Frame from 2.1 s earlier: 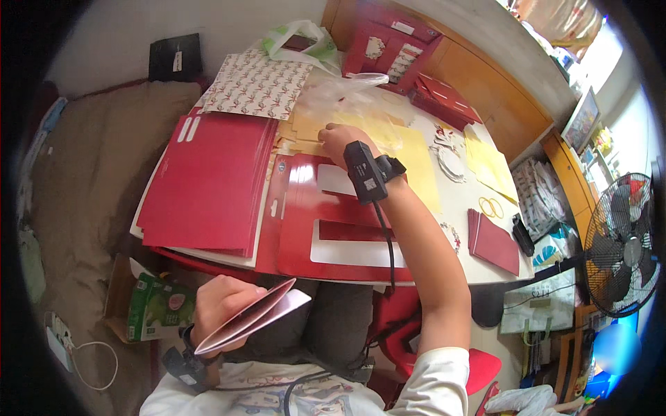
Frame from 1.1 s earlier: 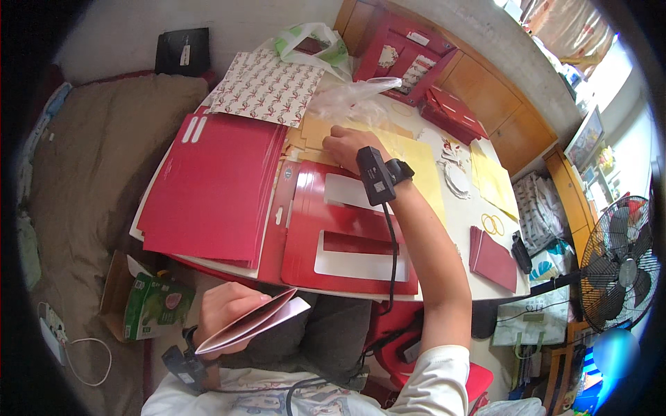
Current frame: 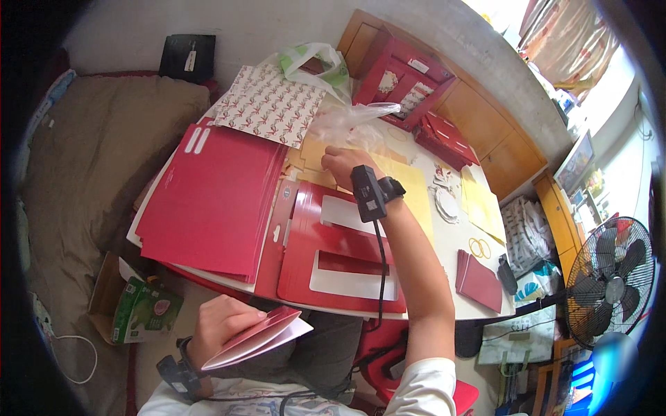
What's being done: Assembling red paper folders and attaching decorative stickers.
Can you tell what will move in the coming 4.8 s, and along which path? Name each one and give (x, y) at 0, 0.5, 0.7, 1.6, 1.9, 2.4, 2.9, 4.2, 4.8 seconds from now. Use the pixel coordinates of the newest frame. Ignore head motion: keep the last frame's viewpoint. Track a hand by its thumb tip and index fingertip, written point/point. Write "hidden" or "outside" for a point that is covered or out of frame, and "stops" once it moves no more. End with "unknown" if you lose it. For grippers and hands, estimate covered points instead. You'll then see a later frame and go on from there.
folded red paper card: (258, 337) (251, 329) (271, 295) (334, 383) (332, 383) (328, 383) (325, 382) (348, 397) (347, 409)
small square adhesive pad: hidden hidden (349, 170) (344, 399) (341, 398) (338, 395) (335, 393) (349, 413) outside
left hand: (264, 335)/(261, 316) (261, 336)/(257, 317) (266, 324)/(261, 295) (327, 407)/(327, 368) (325, 407)/(324, 365) (322, 407)/(321, 368) (320, 404)/(319, 368) outside/(330, 400) outside/(333, 411)
right hand: (333, 168)/(330, 167) (339, 165)/(334, 161) (358, 179)/(354, 168) (345, 392)/(350, 406) (340, 391)/(348, 406) (343, 390)/(346, 402) (342, 393)/(341, 399) (351, 411)/outside outside

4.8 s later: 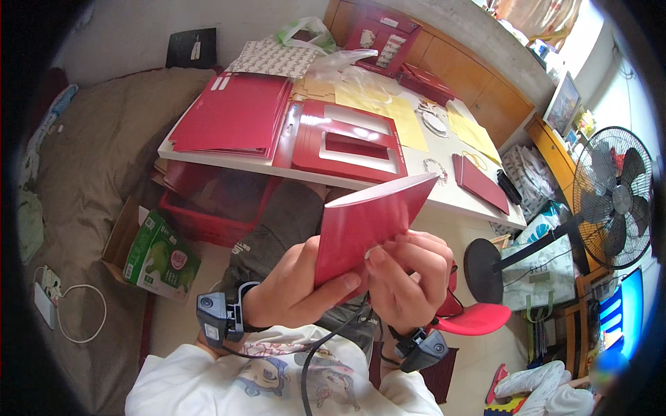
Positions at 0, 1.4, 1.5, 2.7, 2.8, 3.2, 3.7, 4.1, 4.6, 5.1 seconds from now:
folded red paper card: (364, 227) (383, 276) (384, 276) (357, 242) (355, 240) (353, 230) (314, 218) (254, 185) (238, 161) (201, 135)
small square adhesive pad: (368, 254) hidden hidden hidden hidden hidden (323, 237) (268, 205) (243, 174) (197, 144)
left hand: (353, 279)/(350, 239) (361, 292)/(361, 249) (362, 292)/(360, 249) (344, 272)/(342, 235) (342, 273)/(342, 234) (339, 266)/(346, 233) (316, 256)/(320, 229) (276, 233)/(252, 194) (253, 185)/(224, 159) (207, 151)/(183, 141)
right hand: (363, 257)/(367, 252) (345, 280)/(372, 272) (344, 281)/(371, 272) (351, 264)/(369, 259) (350, 263)/(370, 256) (354, 257)/(379, 252) (394, 236)/(415, 237) (460, 161)/(464, 163) (460, 126)/(463, 126) (449, 125)/(450, 123)

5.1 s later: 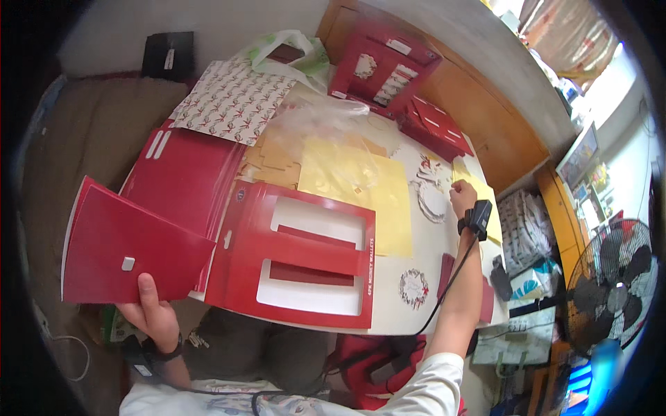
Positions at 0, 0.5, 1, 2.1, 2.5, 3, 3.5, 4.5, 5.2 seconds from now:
folded red paper card: (130, 250) (140, 241) (146, 244) (146, 242) (138, 241) (140, 244) (133, 250) (132, 260) (281, 361)
small square adhesive pad: (128, 264) (141, 254) (148, 258) (143, 256) (132, 253) (132, 256) (124, 260) (125, 271) (280, 351)
round white wreath sticker: (413, 288) (413, 288) (413, 288) (413, 288) (413, 288) (413, 288) (413, 288) (410, 293) (354, 402)
left hand: (138, 277)/(115, 257) (151, 268)/(131, 249) (158, 269)/(140, 248) (153, 267)/(134, 247) (142, 266)/(124, 245) (143, 269)/(127, 250) (139, 269)/(122, 251) (137, 283)/(116, 262) (274, 368)/(239, 326)
right hand: (452, 187)/(454, 184) (454, 188)/(453, 185) (464, 193)/(464, 179) (449, 193)/(449, 192) (439, 182)/(440, 179) (436, 180)/(436, 177) (434, 195)/(439, 189) (392, 317)/(412, 287) (382, 401)/(372, 411)

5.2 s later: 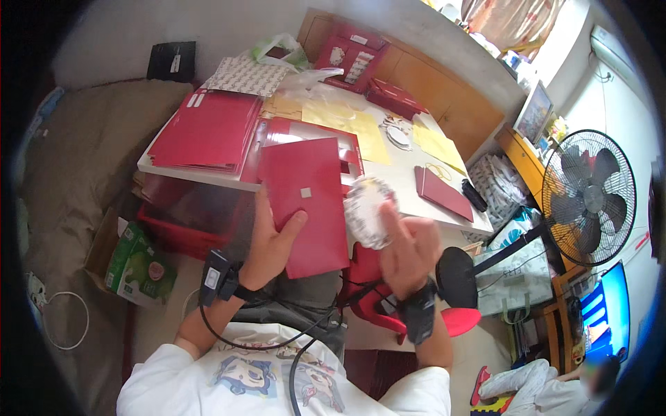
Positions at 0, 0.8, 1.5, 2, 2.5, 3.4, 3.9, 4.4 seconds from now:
folded red paper card: (306, 206) (325, 218) (317, 217) (315, 216) (298, 220) (299, 215) (287, 234) (297, 246)
round white wreath sticker: (370, 212) (339, 209) (326, 208) (326, 208) (311, 214) (303, 226) (290, 238) (297, 244)
left hand: (300, 215)/(275, 175) (322, 237)/(296, 182) (312, 238)/(285, 179) (311, 237)/(282, 179) (301, 231)/(289, 189) (298, 225)/(299, 211) (286, 240)/(287, 226) (284, 248)/(287, 224)
right hand: (394, 229)/(386, 203) (354, 233)/(347, 205) (347, 232)/(335, 202) (336, 241)/(330, 203) (320, 246)/(313, 209) (313, 252)/(305, 216) (305, 267)/(299, 234) (304, 276)/(317, 240)

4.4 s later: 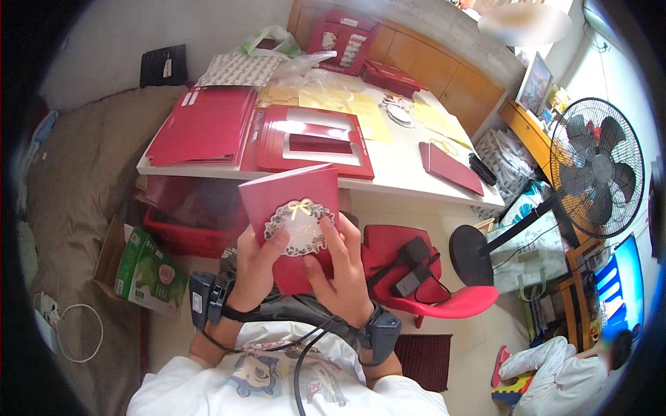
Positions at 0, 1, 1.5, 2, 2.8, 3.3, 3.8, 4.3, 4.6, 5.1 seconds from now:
folded red paper card: (296, 227) (360, 190) (402, 158) (405, 151) stops
round white wreath sticker: (299, 227) (365, 170) (401, 147) (402, 139) stops
red paper sheet with two slots: (201, 126) (201, 126) (201, 126) (198, 125) (190, 137) (296, 235) (314, 207) (283, 210) (293, 212) (301, 230)
left hand: (285, 231)/(286, 207) (290, 238)/(294, 212) (220, 174)/(228, 145) (210, 161)/(219, 140) (180, 181)/(168, 160) (272, 337)/(264, 335) (289, 311)/(291, 316) (301, 275)/(285, 203) (311, 282)/(314, 194) (316, 257)/(324, 211)
right hand: (309, 259)/(317, 220) (370, 225)/(390, 201) (415, 168)/(428, 164) (359, 219)/(365, 202) (299, 251)/(295, 223) (319, 262)/(316, 238) (353, 245)/(342, 216) (333, 271)/(322, 243) (337, 282)/(323, 266) (338, 288)/(365, 266)

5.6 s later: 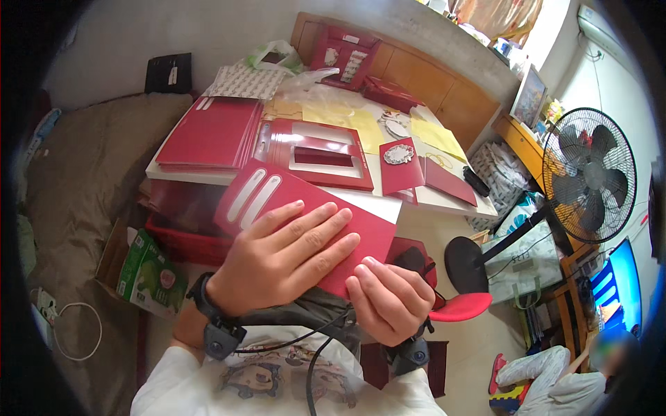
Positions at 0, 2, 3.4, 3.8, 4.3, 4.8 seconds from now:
red paper sheet with two slots: (312, 229) (365, 217) (333, 162) (370, 221) (341, 218) (363, 205)
left hand: (324, 255)/(344, 236) (324, 240)/(338, 213) (317, 189)/(325, 147) (348, 254)/(360, 222) (335, 248)/(314, 195) (326, 224)/(338, 202)
right hand: (351, 282)/(349, 280) (358, 242)/(363, 214) (359, 201)/(408, 171) (339, 242)/(376, 191) (345, 245)/(343, 227) (369, 230)/(369, 209)

